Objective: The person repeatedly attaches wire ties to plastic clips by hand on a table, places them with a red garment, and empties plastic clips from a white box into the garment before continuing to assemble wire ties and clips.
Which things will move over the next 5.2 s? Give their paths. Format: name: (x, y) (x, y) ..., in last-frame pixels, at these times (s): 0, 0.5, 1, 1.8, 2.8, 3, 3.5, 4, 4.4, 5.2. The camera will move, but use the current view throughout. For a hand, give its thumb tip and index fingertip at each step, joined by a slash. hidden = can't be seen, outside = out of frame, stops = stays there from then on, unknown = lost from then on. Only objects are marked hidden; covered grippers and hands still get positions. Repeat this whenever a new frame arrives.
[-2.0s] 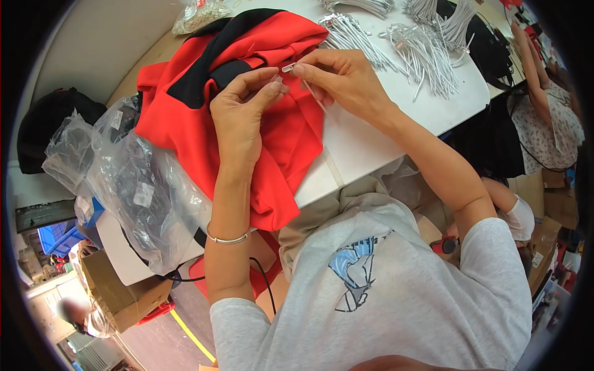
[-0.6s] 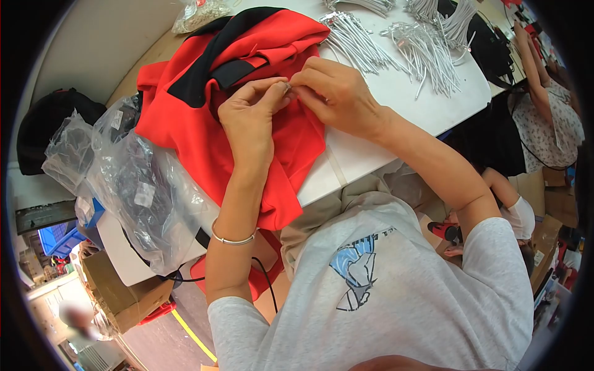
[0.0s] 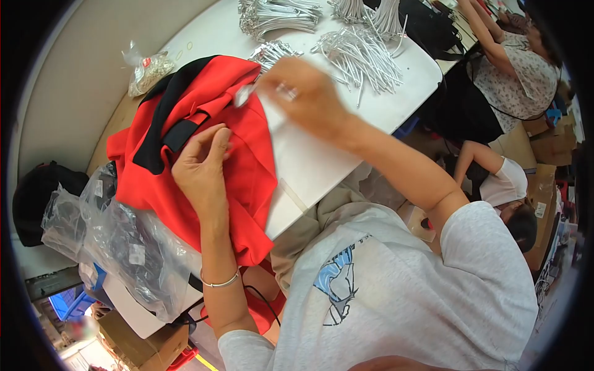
white wire with metal terminal: hidden hidden (280, 31) (250, 145) (253, 145) (254, 147) (258, 144) (237, 125) (254, 128) (239, 135)
left hand: (224, 136)/(222, 129) (211, 167)/(212, 151) (211, 173)/(216, 159) (222, 135)/(220, 128) (222, 134)/(221, 125) (221, 134)/(221, 124) (225, 132)/(227, 125) (222, 131)/(224, 126) (218, 135)/(218, 129) (223, 133)/(229, 129)
right hand: (267, 86)/(265, 85) (289, 44)/(293, 44) (285, 46)/(289, 48) (235, 123)/(232, 127) (238, 125)/(237, 131) (239, 126)/(238, 131) (239, 127)/(238, 130) (240, 126)/(234, 124) (246, 131)/(238, 130) (246, 118)/(242, 116)

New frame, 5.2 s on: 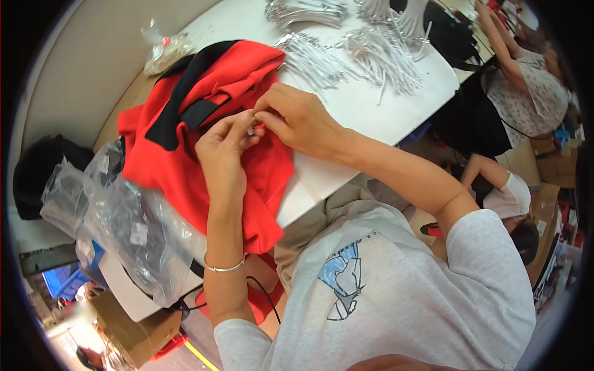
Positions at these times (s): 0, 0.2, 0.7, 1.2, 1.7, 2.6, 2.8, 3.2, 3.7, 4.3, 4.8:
white wire with metal terminal: (260, 119) (356, 33) hidden hidden hidden hidden hidden hidden hidden hidden hidden
white wire with metal terminal: hidden hidden hidden hidden hidden (311, 43) (319, 66) (311, 72) (277, 129) (278, 136) (279, 134)
small clear plastic clip: (251, 121) (348, 37) hidden hidden hidden hidden hidden hidden hidden hidden hidden
small clear plastic clip: hidden hidden hidden hidden hidden hidden (254, 128) (252, 125) (250, 116) stops
left hand: (244, 116)/(249, 112) (209, 142)/(208, 133) (217, 141)/(213, 133) (222, 140)/(223, 130) (230, 139)/(233, 130) (249, 134)/(253, 125) (250, 133)/(251, 118) (253, 131)/(244, 102) (250, 124)/(231, 96) (251, 124)/(230, 97) (248, 119)/(239, 101)
right hand: (269, 102)/(266, 100) (360, 34)/(360, 28) (289, 77)/(289, 70) (284, 75)/(284, 69) (292, 71)/(290, 60) (311, 50)/(313, 50) (317, 54)/(317, 54) (304, 62)/(303, 62) (261, 110)/(260, 110) (261, 116)/(261, 117) (264, 118)/(262, 117)

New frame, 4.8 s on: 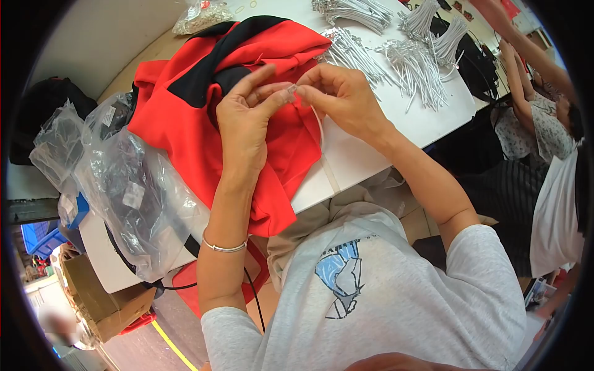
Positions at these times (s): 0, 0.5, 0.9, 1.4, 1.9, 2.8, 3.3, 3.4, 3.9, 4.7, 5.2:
red and black garment: (230, 117) (230, 117) (230, 117) (230, 117) (230, 117) (252, 120) (233, 142) (227, 140) (267, 87) (213, 97) (217, 98)
white wire with metal terminal: (316, 116) (301, 91) (309, 94) (302, 96) (345, 61) hidden hidden hidden hidden hidden hidden
small clear plastic clip: (291, 91) (286, 89) (284, 92) (291, 94) (327, 61) hidden hidden hidden hidden hidden hidden
left hand: (289, 94)/(280, 75) (273, 88)/(278, 86) (274, 89)/(280, 86) (283, 91)/(286, 87) (285, 80)/(291, 79) unknown
right hand: (305, 97)/(302, 95) (296, 96)/(294, 92) (302, 94)/(295, 90) (305, 95)/(301, 92) (348, 68)/(350, 60) (245, 70)/(241, 52) (294, 61)/(294, 52) (294, 60)/(289, 56) (293, 37)/(291, 39) (287, 30)/(281, 32) (262, 42)/(257, 30)

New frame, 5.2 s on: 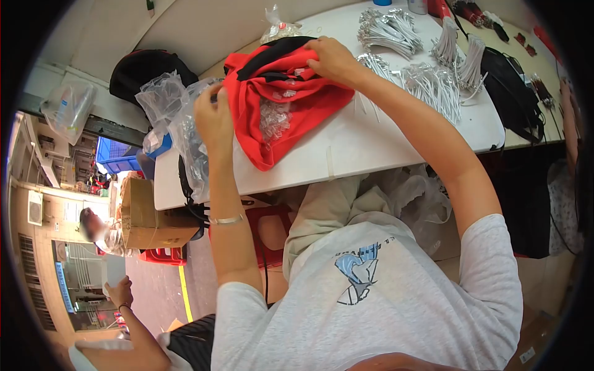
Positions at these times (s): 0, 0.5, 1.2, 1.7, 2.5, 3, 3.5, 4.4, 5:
left hand: (228, 94)/(220, 85) (253, 77)/(255, 65) (273, 65)/(269, 58) (262, 56)/(264, 53) (253, 58)/(253, 53) (251, 52)/(253, 49) (252, 52)/(252, 51) (308, 96)/(301, 71) (333, 112)/(331, 83)
right hand: (308, 63)/(306, 54) (290, 47)/(295, 38) (299, 48)/(303, 40) (307, 56)/(311, 52) (292, 32)/(287, 37) (299, 60)/(292, 59) (307, 84)/(302, 80) (337, 96)/(333, 95) (412, 80)/(405, 67)

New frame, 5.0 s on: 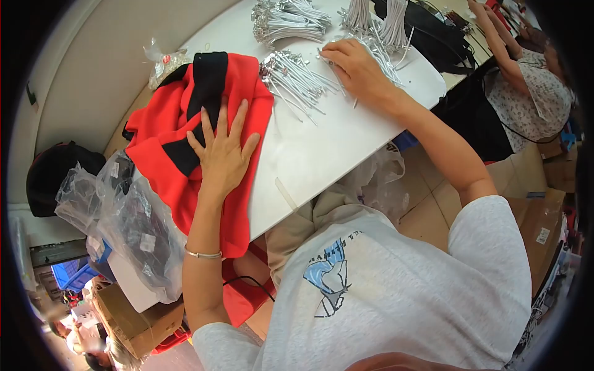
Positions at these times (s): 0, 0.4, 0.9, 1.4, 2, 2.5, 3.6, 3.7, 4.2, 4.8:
white wire with metal terminal: hidden hidden (284, 100) (256, 146) (258, 140) (262, 140) (259, 130) (256, 134) hidden hidden
small clear plastic clip: hidden hidden hidden (234, 130) (235, 127) (238, 125) (237, 135) (243, 138) hidden hidden
left hand: (257, 136)/(243, 104) (222, 114)/(217, 91) (226, 155)/(225, 153) (229, 128)/(232, 125) (229, 130)/(233, 124) (235, 132)/(238, 124) (234, 135)/(236, 127) (240, 137)/(241, 129) (209, 154)/(212, 145) (228, 150)/(229, 145)
right hand: (332, 64)/(321, 53) (282, 85)/(279, 79) (274, 84)/(277, 82) (241, 126)/(242, 132) (244, 122)/(244, 125) (245, 125)/(244, 126) (253, 132)/(249, 131) (255, 135)/(252, 135) (299, 74)/(305, 72) (283, 76)/(286, 76)

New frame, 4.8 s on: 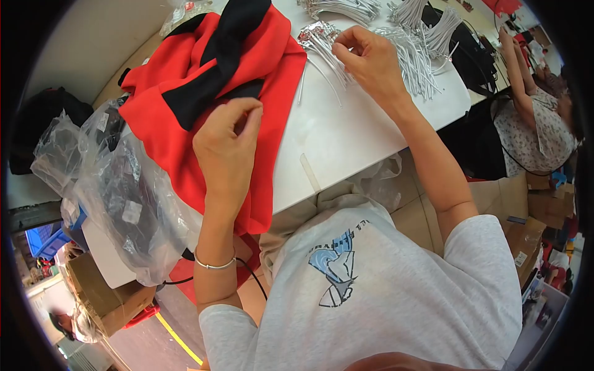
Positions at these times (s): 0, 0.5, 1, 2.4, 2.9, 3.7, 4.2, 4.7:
white wire with metal terminal: (345, 56) (301, 111) (305, 122) (292, 105) hidden hidden hidden hidden
white wire with metal terminal: hidden hidden hidden hidden hidden (302, 82) (297, 116) (298, 119)
small clear plastic clip: hidden (274, 90) (274, 91) (281, 102) hidden hidden hidden hidden
left hand: (257, 112)/(258, 107) (266, 91)/(269, 86) (263, 93)/(266, 86) (276, 101)/(282, 97) (230, 91)/(239, 77) (241, 115)/(240, 103) (268, 100)/(267, 93) (268, 105)/(267, 95)
right hand: (334, 47)/(336, 48) (288, 83)/(287, 87) (289, 92)/(286, 94) (293, 105)/(289, 102) (348, 47)/(355, 42) (315, 69)/(313, 61) (284, 91)/(280, 91) (281, 94)/(277, 91)

